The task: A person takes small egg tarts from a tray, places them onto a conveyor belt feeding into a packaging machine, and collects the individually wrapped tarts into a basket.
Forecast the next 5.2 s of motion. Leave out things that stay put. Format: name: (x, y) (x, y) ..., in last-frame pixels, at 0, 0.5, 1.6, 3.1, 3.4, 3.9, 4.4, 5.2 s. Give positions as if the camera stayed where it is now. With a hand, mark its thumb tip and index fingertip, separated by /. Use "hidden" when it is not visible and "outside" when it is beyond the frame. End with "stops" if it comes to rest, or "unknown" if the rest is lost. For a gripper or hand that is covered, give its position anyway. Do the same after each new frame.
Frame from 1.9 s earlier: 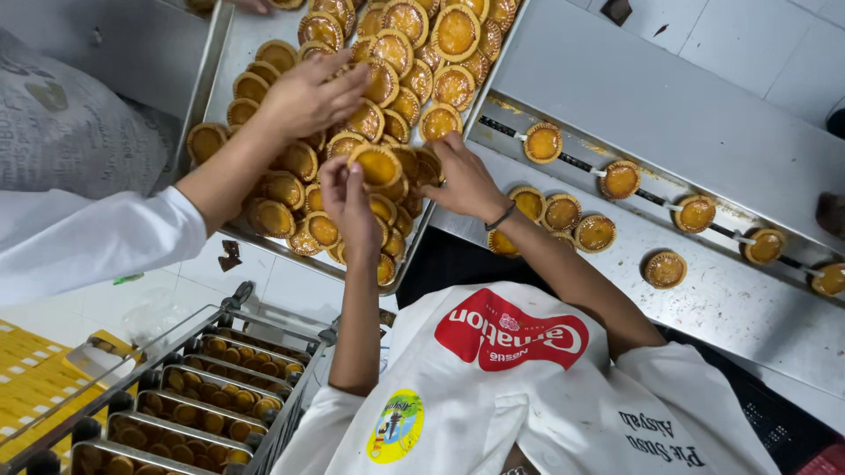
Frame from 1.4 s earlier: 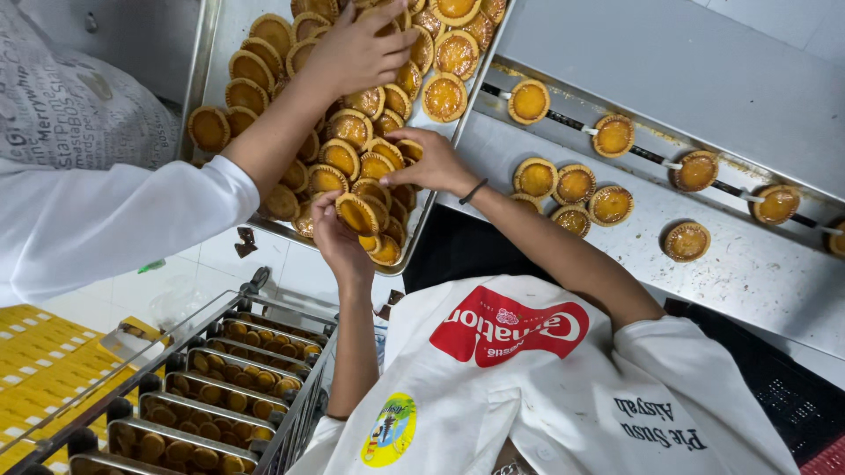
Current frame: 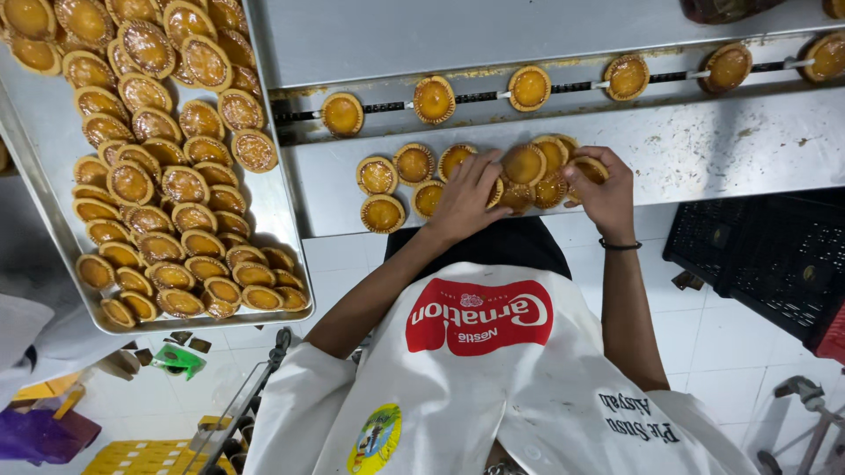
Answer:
stack of egg tarts: (491, 187) (515, 169) (462, 174) (420, 190) (414, 191) (422, 188) (419, 175) (419, 175)
stack of egg tarts: (585, 170) (554, 157) (511, 152) (477, 168) (476, 170) (474, 171) hidden hidden
left hand: (513, 210)/(502, 172) (529, 191)/(518, 157) (485, 194)/(458, 165) (458, 193)/(420, 169) (451, 192)/(413, 170) (455, 190)/(425, 168) (483, 195)/(478, 151) (492, 187)/(484, 147)
right hand: (569, 164)/(580, 151) (563, 176)/(590, 120) (524, 158)/(524, 157) (491, 165)/(486, 141) (486, 165)/(476, 147) (487, 169)/(490, 176) (524, 156)/(532, 151) (502, 163)/(502, 141)

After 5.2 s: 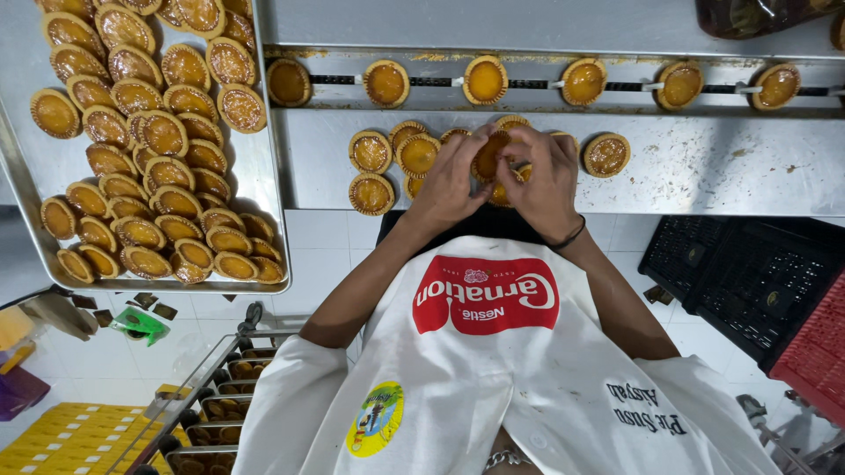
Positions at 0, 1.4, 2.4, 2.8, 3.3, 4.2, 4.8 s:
glazed egg tart: (491, 156) (504, 186) (511, 190) (511, 190) (511, 190) hidden hidden
stack of egg tarts: hidden hidden hidden hidden hidden (234, 112) (135, 137)
left hand: (491, 178)/(490, 134) (518, 185)/(516, 143) (703, 298)/(708, 282) (764, 332)/(838, 289) (745, 273)/(781, 221) (249, 139)/(211, 81) (154, 136)/(132, 111)
right hand: (505, 153)/(510, 131) (753, 213)/(723, 196) (821, 410)/outside outside/(820, 240) (731, 221)/(734, 203) (430, 168)/(424, 152) (238, 102)/(231, 3)

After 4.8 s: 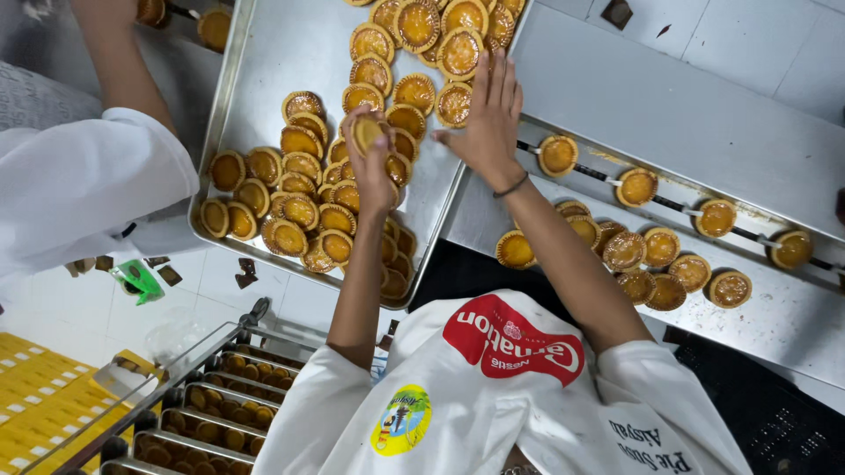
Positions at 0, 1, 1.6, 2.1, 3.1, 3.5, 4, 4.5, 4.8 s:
stack of egg tarts: (370, 135) (402, 119) (585, 247) (713, 306) (717, 301) (769, 325) (784, 327) (793, 327) (790, 321)
stack of egg tarts: (457, 100) (518, 120) (724, 309) (797, 335) (813, 330) (830, 334) stops
left hand: (388, 140)/(377, 112) (423, 113)/(398, 98) (598, 276)/(593, 230) (713, 326)/(749, 301) (720, 328)/(725, 299) (770, 351)/(773, 327) (789, 355)/(783, 329) (784, 349)/(773, 333) (794, 350)/(778, 330)
right hand: (432, 132)/(488, 60) (519, 117)/(517, 88) (733, 323)/(749, 300) (794, 327)/(835, 320) outside outside outside (811, 337)/(813, 341) (801, 335)/(806, 340)

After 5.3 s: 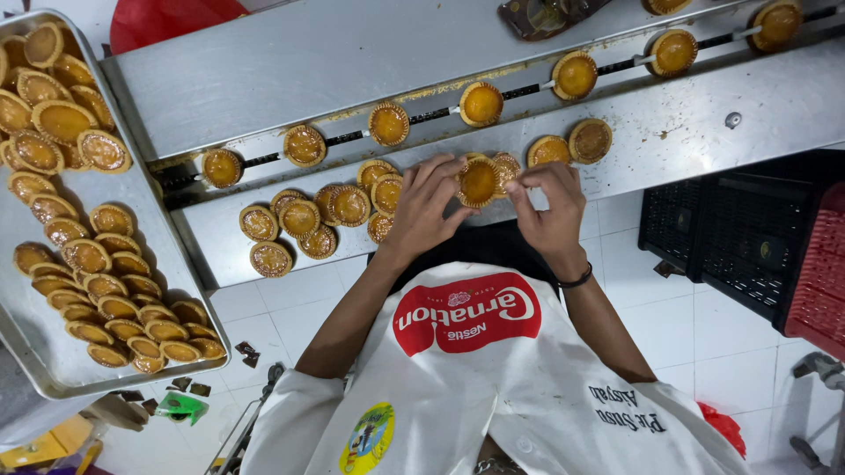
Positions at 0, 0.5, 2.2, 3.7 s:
stack of egg tarts: (570, 148) (570, 148) (570, 148) (518, 143)
left hand: (483, 209)/(457, 197) (491, 219)/(470, 195) (699, 251)/(694, 238) (328, 234)/(321, 215)
right hand: (514, 180)/(518, 188) (681, 204)/(685, 199) (663, 270)/(708, 221) (491, 137)/(497, 117)

